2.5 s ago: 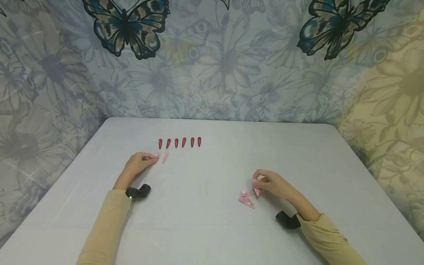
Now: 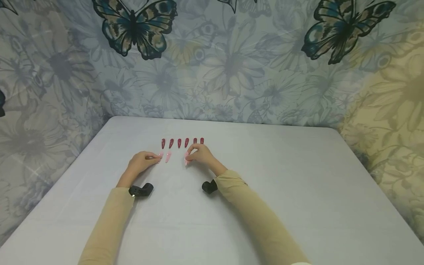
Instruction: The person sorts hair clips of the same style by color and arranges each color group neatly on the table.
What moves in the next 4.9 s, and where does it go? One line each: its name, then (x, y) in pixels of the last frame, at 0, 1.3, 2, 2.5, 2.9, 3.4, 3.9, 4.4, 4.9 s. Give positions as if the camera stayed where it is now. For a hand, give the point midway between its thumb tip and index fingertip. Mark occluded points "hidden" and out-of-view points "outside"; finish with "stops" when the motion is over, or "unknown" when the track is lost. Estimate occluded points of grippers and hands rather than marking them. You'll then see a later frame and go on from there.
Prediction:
pink snap hair clip: (187, 159) (177, 156) stops
right hand: (192, 157) (184, 156) (184, 156) (204, 153) (236, 162) (256, 185) (259, 194) (260, 198) (263, 195)

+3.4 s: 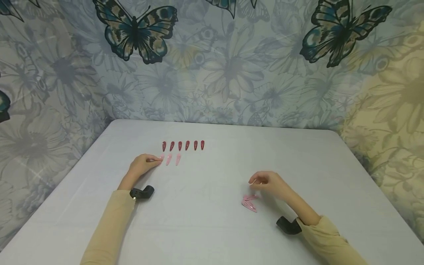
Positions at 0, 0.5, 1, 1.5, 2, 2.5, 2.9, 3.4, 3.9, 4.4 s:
pink snap hair clip: (253, 197) (253, 197) (253, 196) (254, 195) (255, 192) (254, 194) (250, 188) (219, 158) (199, 157) (187, 158)
right hand: (256, 187) (259, 196) (259, 200) (263, 197) (260, 193) (258, 193) (254, 184) (226, 156) (203, 155) (194, 155)

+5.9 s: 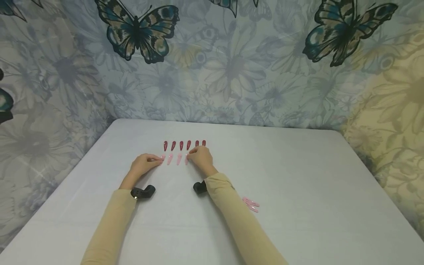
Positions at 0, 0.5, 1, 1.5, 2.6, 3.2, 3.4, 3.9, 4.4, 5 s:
pink snap hair clip: (251, 202) (251, 202) (251, 202) (251, 202) (251, 202) (246, 201) (246, 201) (246, 203) (244, 198) (239, 176)
right hand: (193, 156) (196, 153) (207, 150) (231, 166) (249, 198) (250, 205) (251, 206) (248, 201) (248, 195) (244, 172)

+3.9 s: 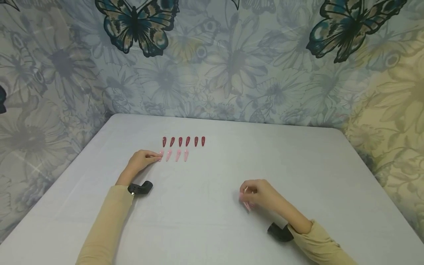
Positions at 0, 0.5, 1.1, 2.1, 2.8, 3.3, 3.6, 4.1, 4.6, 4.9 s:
pink snap hair clip: (245, 202) (244, 197) (239, 174) (216, 154) (196, 156) stops
right hand: (247, 199) (247, 193) (244, 170) (220, 151) (202, 154) (201, 154) (201, 154) (201, 154) (202, 153) (208, 152)

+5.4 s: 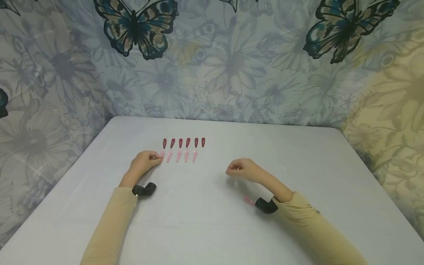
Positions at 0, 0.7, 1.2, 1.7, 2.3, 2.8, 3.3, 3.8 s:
pink snap hair clip: (248, 201) (248, 201) (248, 198) (242, 180) (228, 163) (217, 157) (206, 155) hidden
right hand: (233, 173) (255, 203) (253, 198) (248, 179) (234, 161) (223, 156) (212, 154) unknown

